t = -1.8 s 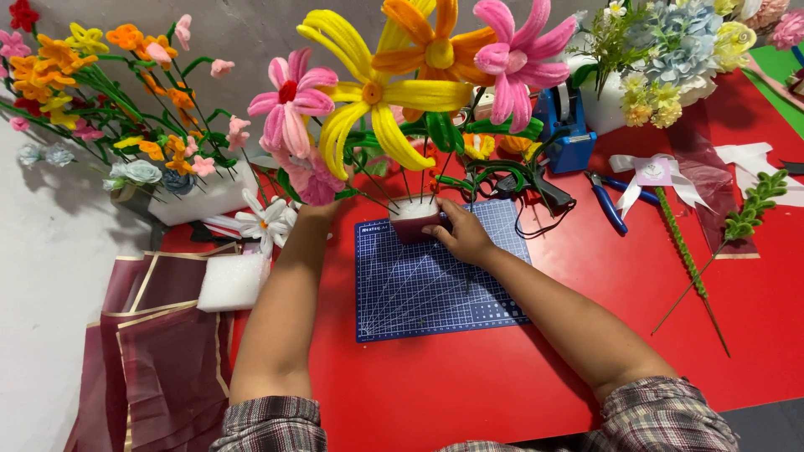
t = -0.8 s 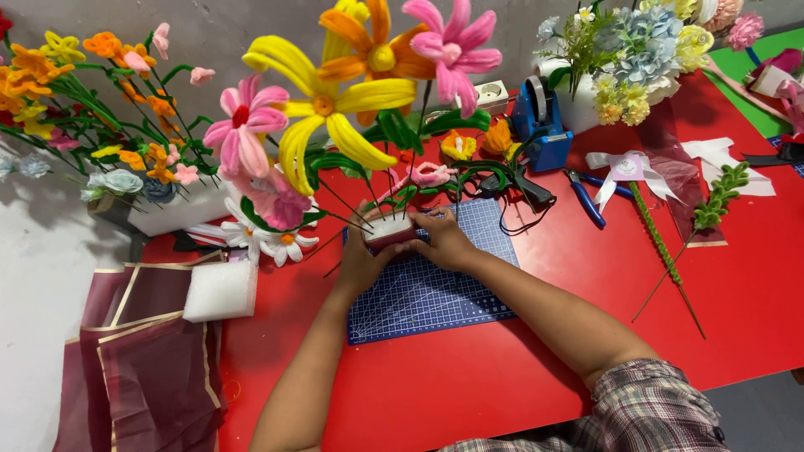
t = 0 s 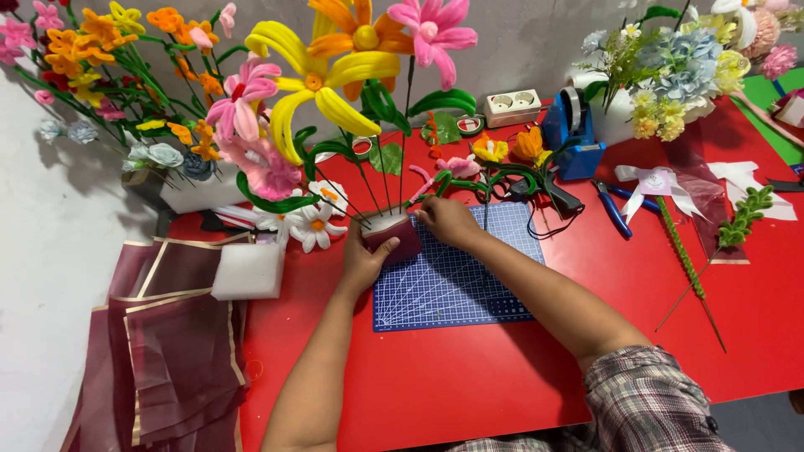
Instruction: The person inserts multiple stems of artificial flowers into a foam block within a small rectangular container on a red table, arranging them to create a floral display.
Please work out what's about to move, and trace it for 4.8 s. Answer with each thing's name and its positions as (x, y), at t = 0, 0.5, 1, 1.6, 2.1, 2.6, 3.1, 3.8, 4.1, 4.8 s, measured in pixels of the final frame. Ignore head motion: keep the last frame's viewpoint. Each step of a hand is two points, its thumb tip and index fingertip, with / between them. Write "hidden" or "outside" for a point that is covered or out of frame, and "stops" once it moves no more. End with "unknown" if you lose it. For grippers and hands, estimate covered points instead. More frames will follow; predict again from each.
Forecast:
maroon container with foam block and flowers: (391, 237) (391, 220) (413, 208) (417, 216) (418, 215) (412, 214) (406, 214) (414, 219) stops
pink pipe-cleaner anthurium with green leaves: (459, 166) (464, 108) (443, 136) (567, 29) (678, 41) (500, 92) (538, 70) (667, 80) (595, 68) (564, 58)
left hand: (400, 237)/(372, 210) (404, 225)/(372, 197) (425, 210)/(393, 187) (429, 223)/(402, 194) (431, 226)/(404, 198) (430, 225)/(404, 199) (418, 218)/(388, 192) (425, 224)/(401, 197) (431, 233)/(405, 203) (430, 229)/(405, 200)
right hand: (417, 214)/(420, 212) (474, 166)/(484, 147) (489, 178)/(482, 166) (536, 128)/(517, 124) (574, 118)/(551, 119) (478, 169)/(465, 185) (491, 160)/(480, 176) (535, 151)/(505, 151) (492, 160)/(472, 168) (448, 180)/(442, 175)

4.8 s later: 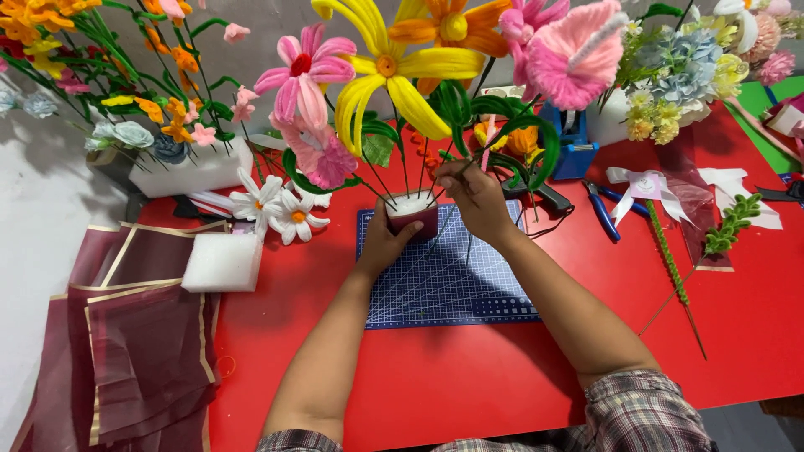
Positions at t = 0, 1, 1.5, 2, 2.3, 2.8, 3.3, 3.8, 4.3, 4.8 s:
pink pipe-cleaner anthurium with green leaves: (575, 54) (582, 62) (588, 57) (587, 59) (577, 67) (571, 95) (564, 65) (536, 94) (545, 93) (539, 99)
right hand: (446, 176)/(440, 171) (444, 175)/(433, 192) (448, 171)/(437, 188) (445, 173)/(434, 191) (443, 176)/(434, 193) (443, 181)/(434, 195) (436, 180)/(430, 186) (431, 192)/(427, 191) (443, 178)/(440, 181) (441, 178)/(438, 190)

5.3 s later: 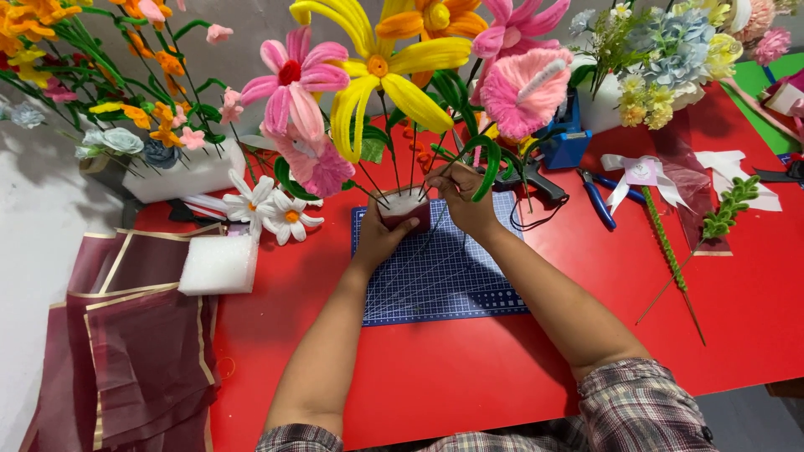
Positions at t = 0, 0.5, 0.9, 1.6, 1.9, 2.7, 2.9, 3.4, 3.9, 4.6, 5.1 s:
maroon container with foam block and flowers: (404, 210) (404, 210) (404, 207) (406, 207) (405, 207) (405, 207) (406, 208) (410, 208) (410, 207) (408, 209) (419, 202)
pink pipe-cleaner anthurium with green leaves: (525, 92) (513, 105) (502, 108) (512, 104) (509, 110) (495, 117) (498, 125) (494, 115) (496, 106) (507, 126) (523, 117)
left hand: (422, 224)/(397, 193) (423, 222)/(398, 193) (422, 219)/(394, 189) (424, 221)/(398, 191) (424, 221)/(399, 190) (423, 219)/(396, 189) (426, 220)/(399, 189) (425, 220)/(398, 188) (426, 222)/(400, 189) (425, 224)/(402, 192) (401, 205)/(381, 178)
right hand: (433, 175)/(428, 179) (428, 178)/(424, 184) (423, 178)/(422, 185) (435, 175)/(428, 187) (434, 176)/(428, 188) (424, 183)/(421, 188) (427, 182)/(427, 175) (433, 174)/(427, 181) (438, 170)/(427, 164) (418, 229)/(419, 174) (430, 211)/(430, 177)

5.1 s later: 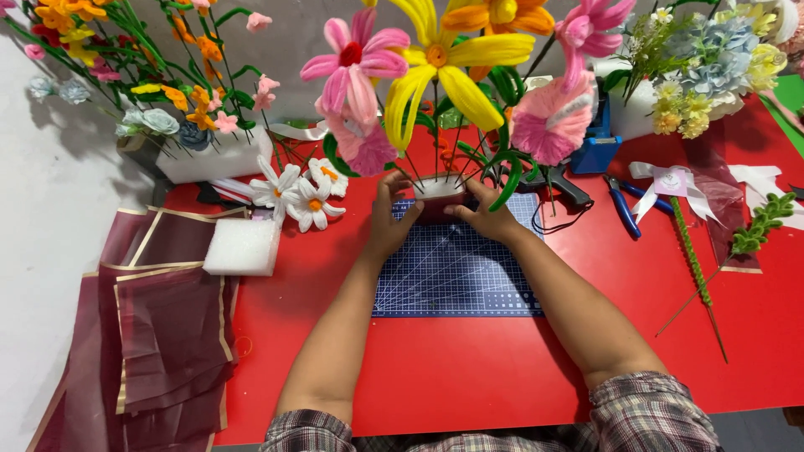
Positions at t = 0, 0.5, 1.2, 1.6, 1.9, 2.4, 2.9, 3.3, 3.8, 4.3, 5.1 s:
white pipe-cleaner daisy: (314, 206) (314, 206) (314, 206) (322, 222) (336, 239) (341, 241) (360, 210) (346, 179) (253, 136) (325, 162) (416, 159)
white pipe-cleaner daisy: (276, 192) (287, 186) (326, 201) (339, 185) (387, 223) (387, 223) (402, 197) (401, 199) (401, 199) (401, 199) hidden
left hand: (423, 201)/(404, 173) (299, 185)/(294, 165) (319, 199)/(308, 191) (314, 175)/(310, 173) (313, 178)/(316, 165) (326, 226)/(338, 206) (331, 204)/(331, 196) (331, 192)/(337, 185) (282, 179)/(289, 171) (371, 192)/(355, 173) (431, 178)/(428, 179)

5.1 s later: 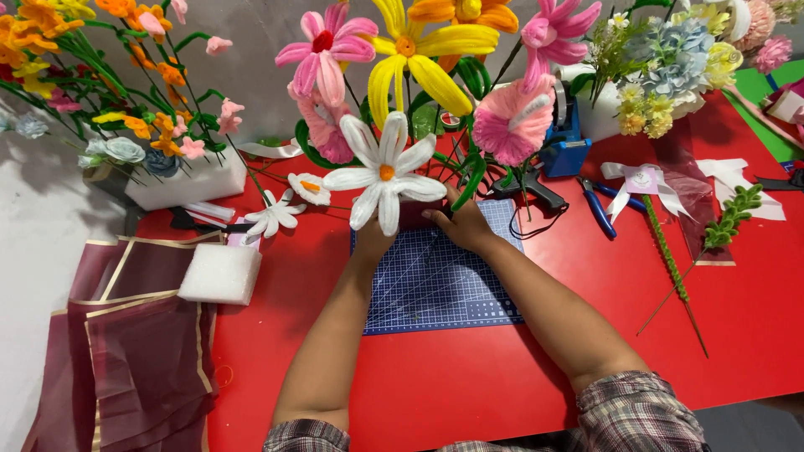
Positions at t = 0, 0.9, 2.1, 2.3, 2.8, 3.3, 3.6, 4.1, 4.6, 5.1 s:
white pipe-cleaner daisy: (387, 173) (395, 154) (396, 153) (398, 156) (399, 158) (387, 153) (393, 153) (409, 159) (413, 163) (391, 163)
left hand: (403, 192)/(400, 193) (397, 182)/(400, 177) (395, 180)/(405, 185) (395, 185)/(406, 185) (394, 187)/(406, 185) (387, 182)/(401, 194) (392, 184)/(405, 187) (398, 186)/(408, 186) (409, 186)/(408, 183) (398, 179)/(399, 186)

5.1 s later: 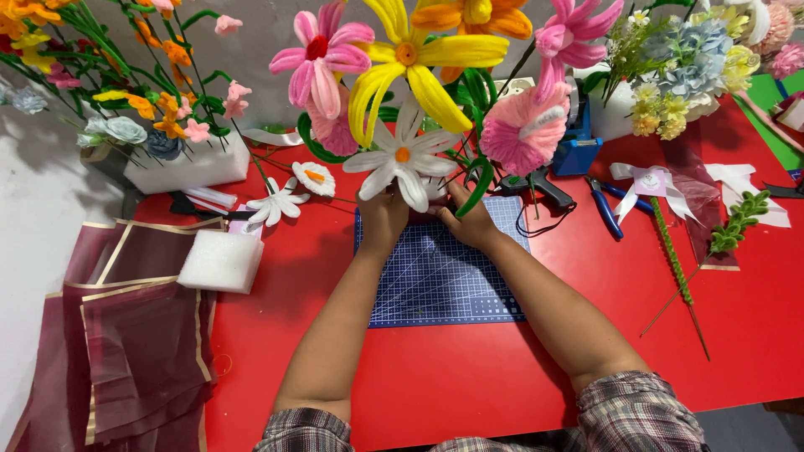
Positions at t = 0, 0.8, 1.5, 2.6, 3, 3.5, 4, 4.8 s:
white pipe-cleaner daisy: (402, 154) (408, 152) (413, 143) stops
white pipe-cleaner daisy: hidden hidden (382, 205) (398, 201) (380, 225) stops
white pipe-cleaner daisy: (278, 201) (278, 201) (278, 201) (327, 205) (272, 185) (366, 204) (427, 193) (444, 318)
left hand: (408, 171)/(409, 178) (406, 169)/(407, 179) (343, 157)/(337, 152) (308, 196)/(304, 187) (273, 197)/(281, 183) (387, 232)/(383, 195) (455, 246)/(469, 206) (440, 271)/(452, 266)

